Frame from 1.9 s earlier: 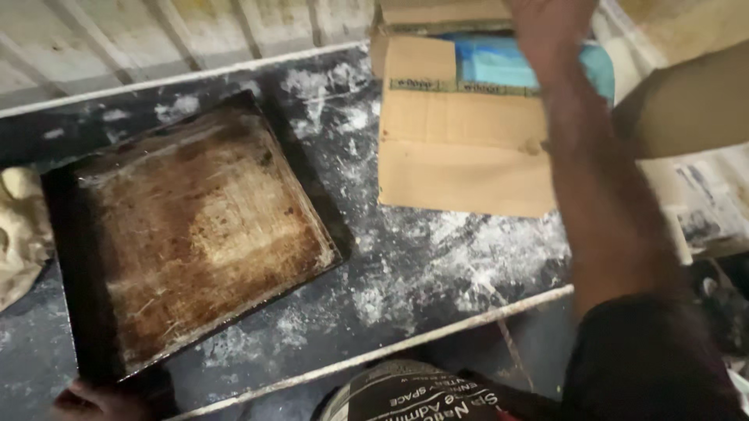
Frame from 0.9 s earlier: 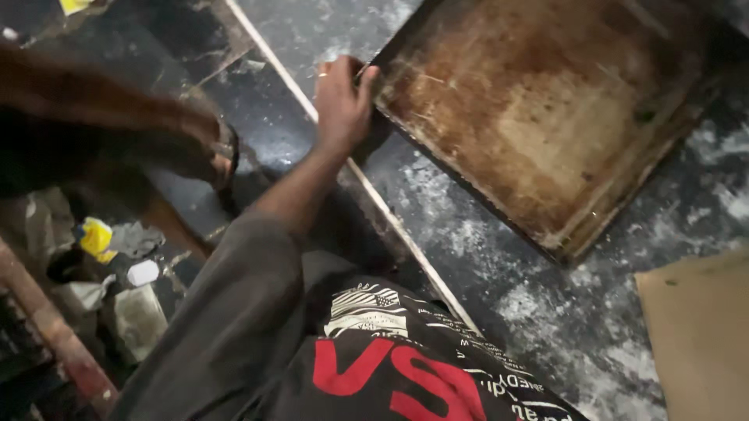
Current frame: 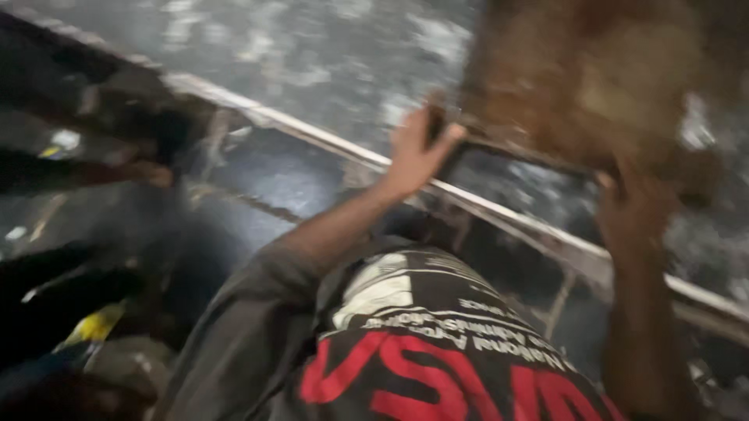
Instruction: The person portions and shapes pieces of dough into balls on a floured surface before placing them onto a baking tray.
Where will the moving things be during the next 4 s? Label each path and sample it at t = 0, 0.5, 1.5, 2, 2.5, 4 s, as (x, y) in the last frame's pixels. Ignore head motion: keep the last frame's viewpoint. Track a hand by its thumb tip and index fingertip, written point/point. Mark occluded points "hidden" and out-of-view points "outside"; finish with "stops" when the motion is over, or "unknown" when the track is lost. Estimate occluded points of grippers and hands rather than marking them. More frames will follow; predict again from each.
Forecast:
worn metal baking tray: (597, 64) (524, 110) stops
small dough ball: hidden hidden hidden (267, 142) (388, 111) outside
left hand: (458, 131)/(438, 96) (317, 113)/(325, 109) outside outside outside outside

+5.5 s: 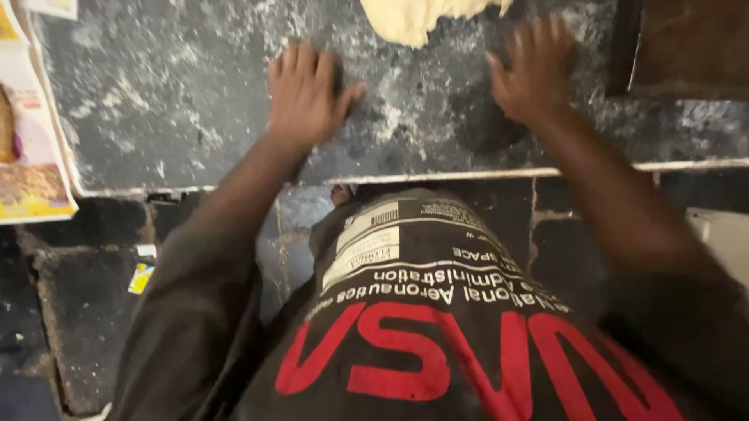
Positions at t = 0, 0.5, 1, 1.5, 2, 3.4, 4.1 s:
small dough ball: hidden hidden hidden (483, 125) (487, 125) hidden (508, 135)
left hand: (366, 90)/(338, 69) (384, 82)/(353, 52) (385, 61)/(351, 39) (400, 66)/(386, 37) (446, 117)/(426, 117) (399, 85)/(389, 71) (370, 142)/(372, 129)
right hand: (485, 67)/(505, 48) (473, 51)/(497, 43) (473, 53)/(493, 44) (467, 119)/(476, 112) (466, 127)/(479, 118) (450, 84)/(467, 81) (494, 126)/(508, 114)

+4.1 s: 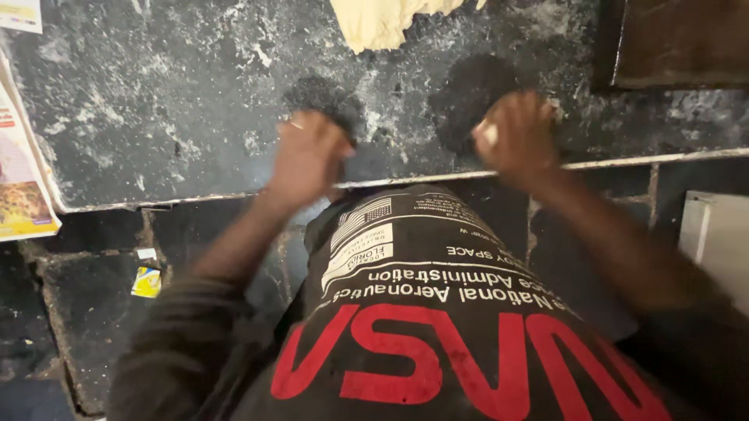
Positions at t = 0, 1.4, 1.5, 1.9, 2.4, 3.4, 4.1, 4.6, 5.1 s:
small dough ball: (490, 134) (484, 68) (488, 26) (473, 106) (239, 257) hidden (504, 125) (510, 107) (497, 83)
small dough ball: hidden (343, 138) (348, 143) (370, 95) (171, 340) hidden hidden hidden hidden
left hand: (348, 147)/(348, 134) (355, 146)/(339, 114) (364, 150)/(356, 121) (379, 95)/(366, 77) (193, 288)/(177, 289) (229, 279)/(218, 276) (359, 139)/(348, 123) (346, 133)/(332, 117) (341, 109)/(323, 95)
right hand: (477, 126)/(490, 114) (471, 74)/(488, 54) (473, 39)/(491, 16) (454, 115)/(465, 106) (238, 276)/(228, 255) (238, 254)/(234, 221) (484, 118)/(496, 106) (489, 108)/(497, 95) (474, 76)/(490, 68)

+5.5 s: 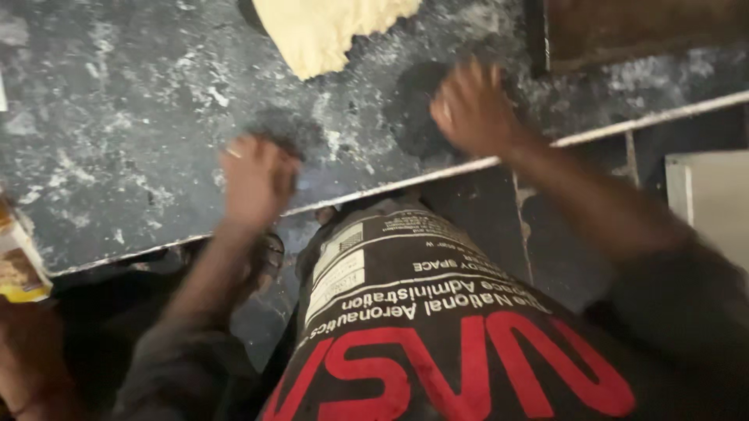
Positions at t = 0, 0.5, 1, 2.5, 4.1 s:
left hand: (298, 162)/(289, 151) (326, 152)/(301, 129) (215, 147)/(228, 139) (288, 69)/(273, 63) (299, 112)/(272, 112)
right hand: (429, 108)/(436, 88) (486, 59)/(480, 66) (416, 108)/(427, 85) (392, 142)/(404, 128) (422, 62)/(428, 53)

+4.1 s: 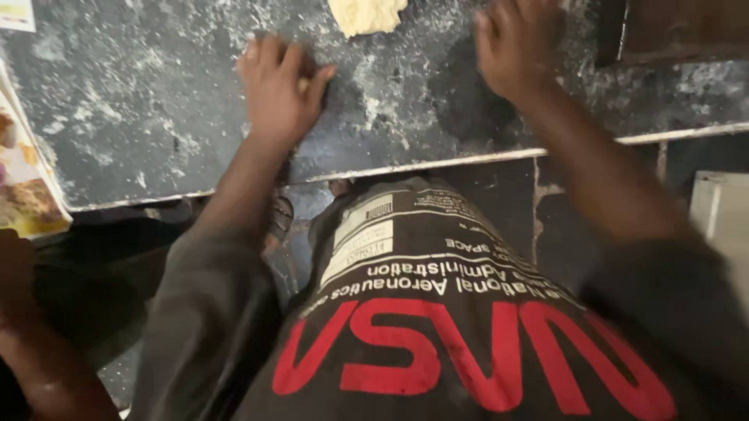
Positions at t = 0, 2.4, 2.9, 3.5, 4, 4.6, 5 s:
small dough ball: hidden hidden hidden (524, 103) (573, 20) (506, 88) (503, 135)
small dough ball: hidden hidden hidden hidden (486, 158) (283, 84) hidden
left hand: (341, 73)/(313, 69) (376, 111)/(371, 110) (493, 5)/outside outside (513, 108)/(479, 138) (305, 84)/(278, 58) (328, 138)/(310, 128)
right hand: (480, 32)/(487, 22) outside outside (565, 91)/(534, 94) outside/(590, 2) (510, 68)/(523, 37) (487, 127)/(506, 117)

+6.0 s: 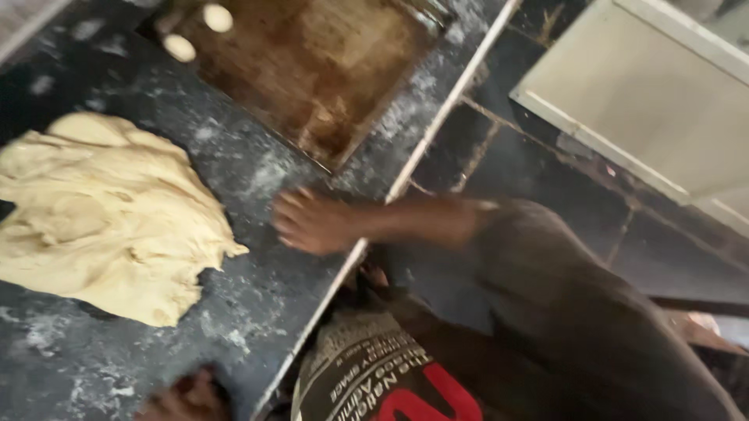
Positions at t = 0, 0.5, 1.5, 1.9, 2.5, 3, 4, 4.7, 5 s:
small dough ball: hidden hidden hidden (246, 225) (306, 259) hidden hidden hidden hidden
small dough ball: hidden hidden (278, 374) (136, 402) hidden hidden hidden hidden hidden
left hand: (200, 358)/(169, 367) (197, 352)/(165, 356) (273, 355)/(289, 338) (147, 377)/(154, 382) (192, 390)/(186, 403) (230, 394)/(209, 394) (209, 369)/(189, 376) (202, 334)/(185, 340) (175, 361)/(154, 371)
right hand: (270, 245)/(269, 224) (264, 231)/(265, 210) (280, 352)/(245, 371) (250, 254)/(239, 240) (283, 268)/(299, 250) (318, 247)/(320, 228) (279, 233)/(278, 216) (262, 264)/(261, 251) (262, 213)/(257, 202)

